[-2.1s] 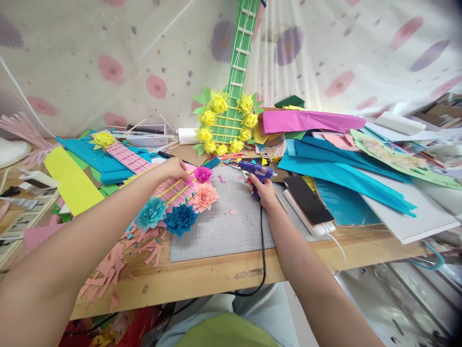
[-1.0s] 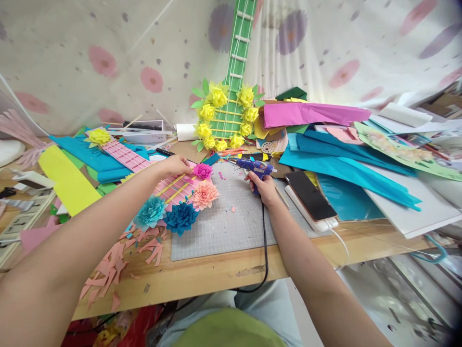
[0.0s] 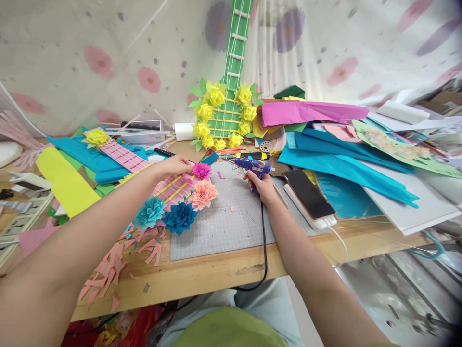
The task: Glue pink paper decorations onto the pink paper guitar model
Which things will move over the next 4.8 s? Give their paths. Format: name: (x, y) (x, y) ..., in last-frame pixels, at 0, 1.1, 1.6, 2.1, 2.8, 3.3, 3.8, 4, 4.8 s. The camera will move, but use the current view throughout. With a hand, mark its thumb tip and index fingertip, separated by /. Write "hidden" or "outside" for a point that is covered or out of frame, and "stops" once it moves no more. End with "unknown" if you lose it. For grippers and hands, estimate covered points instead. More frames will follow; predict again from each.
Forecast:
blue hot glue gun: (255, 168) (254, 168) (254, 168) (254, 168) (252, 168) (251, 168) (235, 177) (232, 179) (232, 178)
left hand: (193, 176)/(191, 173) (194, 175)/(194, 170) (189, 173)/(184, 169) (189, 174)/(185, 170) (188, 175)/(185, 170) (190, 182)/(187, 178) (199, 182)/(195, 180) (200, 180)/(197, 178) (204, 179)/(201, 179)
right hand: (248, 170)/(246, 178) (246, 171)/(246, 179) (246, 171)/(245, 179) (246, 171)/(246, 179) (245, 172)/(245, 179) (246, 172)/(246, 180) (232, 185)/(233, 186) (228, 189)/(228, 186) (229, 187)/(228, 185)

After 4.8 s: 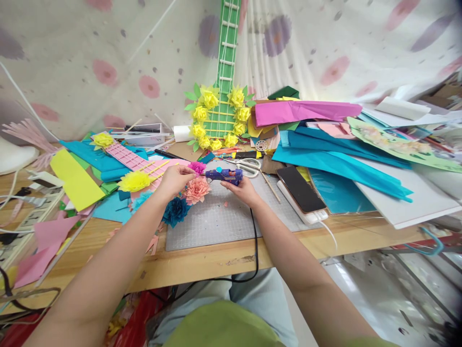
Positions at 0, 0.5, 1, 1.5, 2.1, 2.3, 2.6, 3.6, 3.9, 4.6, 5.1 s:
blue hot glue gun: (227, 176) (240, 168) (238, 169) (234, 167) (238, 171) stops
left hand: (198, 176)/(195, 176) (194, 171)/(189, 169) (181, 173)/(176, 171) (181, 183)/(182, 179) (188, 177)/(189, 177) (188, 174)/(189, 176) (188, 175)/(189, 178) (192, 172)/(189, 169) (193, 172)/(191, 167) (182, 165)/(180, 159) (169, 162)/(162, 164)
right hand: (220, 183)/(221, 181) (232, 171)/(235, 174) (230, 173)/(238, 175) (222, 166)/(229, 156) (236, 169)/(238, 166) (257, 165)/(257, 163) (260, 164)/(258, 163) (260, 163)/(258, 165) (259, 162)/(258, 165) (264, 162)/(262, 163) (254, 162)/(246, 166)

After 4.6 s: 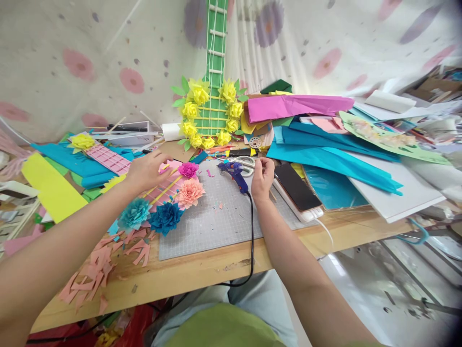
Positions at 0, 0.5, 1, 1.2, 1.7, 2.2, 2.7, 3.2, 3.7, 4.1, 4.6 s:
left hand: (172, 167)/(170, 161) (158, 164)/(151, 166) (163, 169)/(161, 169) (163, 167)/(163, 171) (160, 171)/(162, 172) (172, 163)/(171, 163) (187, 174)/(187, 172) (188, 153)/(183, 151) (163, 166)/(163, 164) (171, 166)/(170, 167) (169, 171)/(167, 170)
right hand: (259, 161)/(257, 162) (248, 161)/(240, 165) (226, 174)/(232, 169) stops

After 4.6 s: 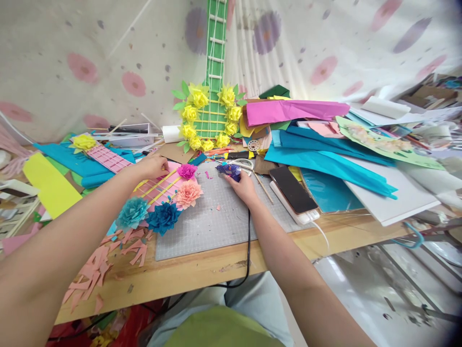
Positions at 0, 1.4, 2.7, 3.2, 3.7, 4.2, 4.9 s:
blue hot glue gun: (230, 171) (230, 171) (221, 177) (219, 178) (220, 177) (227, 172) (228, 174)
left hand: (168, 172)/(166, 172) (158, 172)/(153, 172) (186, 182)/(186, 183) (187, 182)/(187, 183) (189, 183)/(189, 183) (165, 168)/(157, 168) (164, 176)/(159, 171)
right hand: (225, 176)/(229, 172) (225, 176)/(229, 172) (215, 183)/(222, 190) (213, 185)/(222, 191) (213, 183)/(220, 187) (220, 177)/(228, 176) (179, 177)/(178, 157)

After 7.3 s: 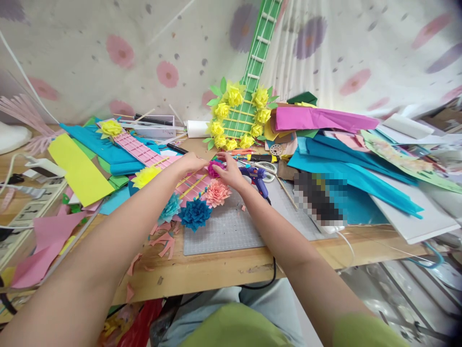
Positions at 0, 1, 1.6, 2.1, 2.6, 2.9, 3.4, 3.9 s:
small pink paper piece: (191, 171) (191, 171) (191, 171) (191, 172) (200, 169) (223, 175) (227, 176) (227, 176)
left hand: (212, 167)/(204, 168) (196, 168)/(195, 159) (202, 156)/(197, 146) (190, 173)/(180, 173) (203, 174)/(195, 172) (221, 180)/(218, 182) stops
right hand: (214, 167)/(215, 155) (287, 164)/(286, 161) (270, 171)/(267, 170) (262, 173)/(253, 178) (248, 180)/(250, 177) (258, 176)/(253, 177) (251, 185)/(253, 191) (250, 185)/(253, 190)

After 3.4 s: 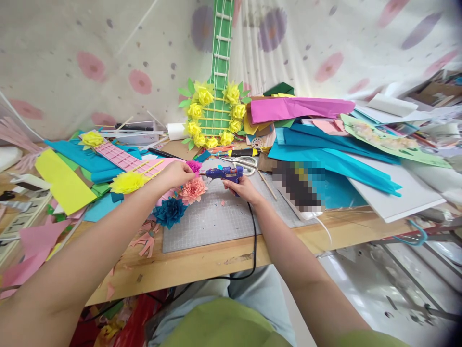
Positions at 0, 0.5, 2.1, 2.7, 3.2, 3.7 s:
small pink paper piece: (197, 174) (197, 175) hidden (196, 159) (199, 164) (208, 173)
left hand: (193, 178)/(191, 182) (195, 177)/(193, 182) (199, 156)/(195, 160) (201, 156)/(200, 159) (199, 163)/(201, 160) (198, 174)/(203, 157)
right hand: (222, 181)/(228, 186) (222, 181)/(228, 186) (228, 167)/(237, 160) (196, 156)/(202, 158) (203, 160)/(208, 161) (208, 176)/(213, 172)

